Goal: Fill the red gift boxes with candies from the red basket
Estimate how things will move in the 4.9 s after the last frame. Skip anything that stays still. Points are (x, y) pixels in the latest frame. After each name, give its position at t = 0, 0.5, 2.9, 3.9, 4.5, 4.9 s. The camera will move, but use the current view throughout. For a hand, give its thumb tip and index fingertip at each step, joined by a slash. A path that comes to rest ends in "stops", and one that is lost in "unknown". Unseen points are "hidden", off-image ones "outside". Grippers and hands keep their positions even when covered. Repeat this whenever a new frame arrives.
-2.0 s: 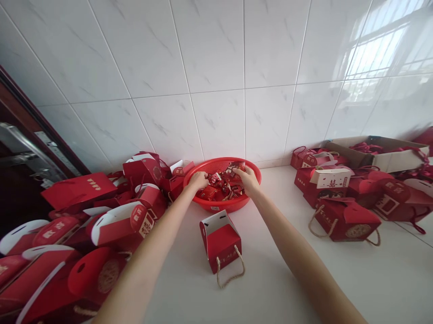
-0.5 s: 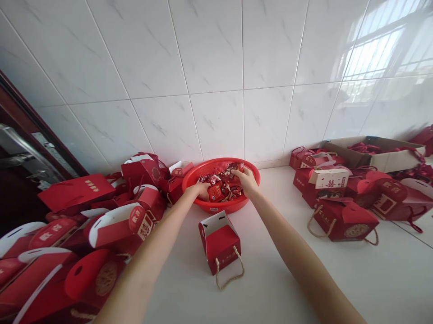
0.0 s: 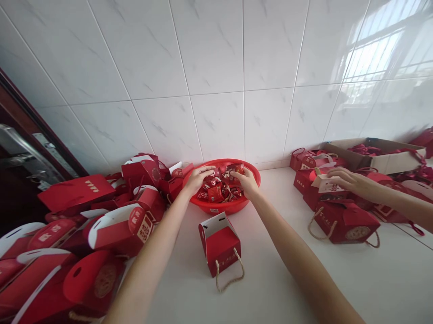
left hand: (216, 170)/(216, 168) (215, 176)/(219, 170) (223, 181)/(222, 178) (216, 183)/(223, 183) (224, 192)/(226, 188) (223, 193)/(224, 188)

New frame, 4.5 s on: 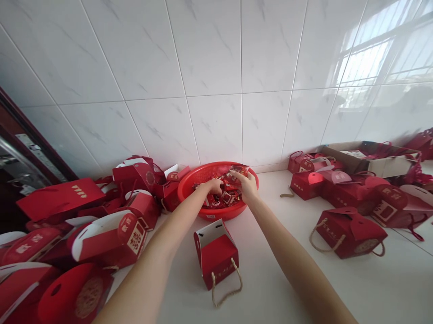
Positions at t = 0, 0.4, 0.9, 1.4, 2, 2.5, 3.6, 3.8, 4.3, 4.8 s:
left hand: (221, 197)/(224, 192) (220, 197)/(221, 192) (217, 186)/(218, 186) (225, 189)/(224, 187) (222, 169)/(219, 166) (226, 176)/(225, 170) (228, 179)/(227, 173) (228, 178)/(228, 174) (224, 211)/(231, 212) (221, 211)/(226, 212)

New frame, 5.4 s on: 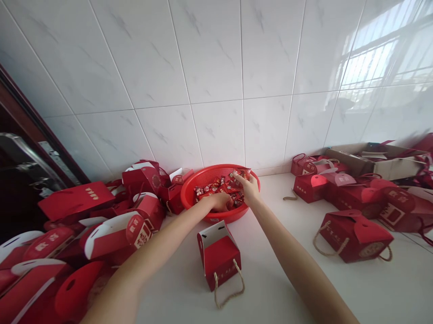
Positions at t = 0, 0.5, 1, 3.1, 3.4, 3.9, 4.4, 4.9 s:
left hand: (226, 213)/(228, 214) (231, 182)/(221, 186) (229, 176)/(218, 184) unknown

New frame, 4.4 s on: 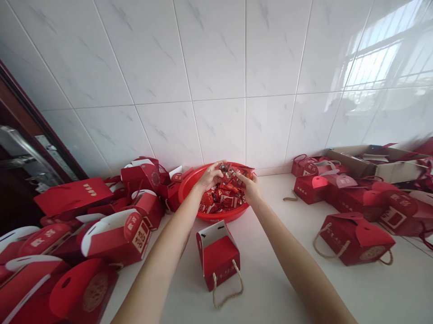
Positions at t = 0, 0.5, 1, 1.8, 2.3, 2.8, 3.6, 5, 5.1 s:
left hand: (223, 176)/(228, 161) (223, 175)/(230, 161) (231, 178)/(234, 166) (225, 175)/(226, 163) (223, 178)/(222, 164) (231, 175)/(229, 166) (232, 175)/(233, 170) (232, 180)/(232, 176) (234, 182)/(233, 179)

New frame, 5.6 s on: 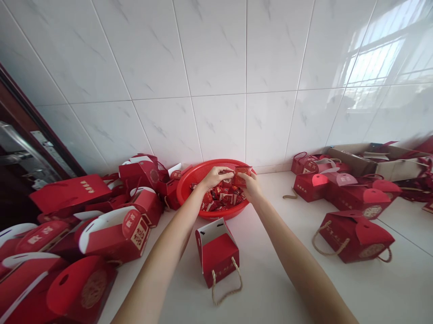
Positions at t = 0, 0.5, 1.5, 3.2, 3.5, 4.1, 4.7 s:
handful of red wrapped candies: (244, 176) (243, 175) (244, 175) (240, 173) (241, 174) (245, 171) (228, 176)
left hand: (236, 176)/(236, 174) (230, 208)/(236, 206) (225, 178)/(227, 177) (227, 189)/(223, 188) (226, 191)/(227, 184) (223, 159)/(224, 160) (215, 176)/(213, 173)
right hand: (237, 173)/(241, 172) (240, 172)/(243, 171) (240, 171)/(243, 171) (234, 174)/(240, 170) (235, 174)/(240, 171) (239, 169)/(244, 168) (220, 182)/(221, 172)

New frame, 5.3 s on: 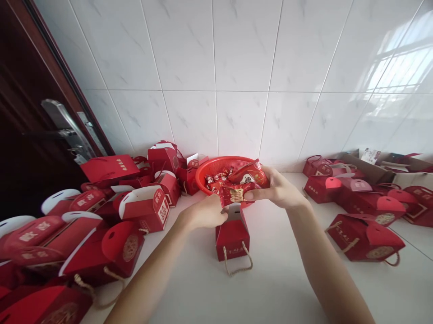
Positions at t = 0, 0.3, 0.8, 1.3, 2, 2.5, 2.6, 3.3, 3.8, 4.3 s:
red gift box with rope handle: (232, 234) (245, 226) (251, 226) (251, 230) (245, 231) (240, 227) (240, 227) (240, 229) (240, 230) (241, 236)
handful of red wrapped candies: (245, 183) (234, 197) (248, 194) (252, 208) (242, 218) (239, 216) hidden hidden hidden hidden
left hand: (228, 218)/(225, 218) (232, 217)/(233, 211) (255, 226)/(255, 204) (254, 233)/(242, 215) (249, 236)/(242, 217) (233, 221)/(228, 213) (234, 217)/(229, 210) (240, 222)/(234, 212) (232, 220)/(241, 212) (244, 226)/(240, 217)
right hand: (247, 199)/(239, 179) (241, 208)/(231, 195) (252, 199)/(243, 189) (254, 225)/(255, 209) (250, 218)/(236, 213) (253, 217)/(243, 204) (253, 218)/(244, 206) (247, 224)/(247, 213) (249, 220)/(244, 218) (248, 223)/(247, 223)

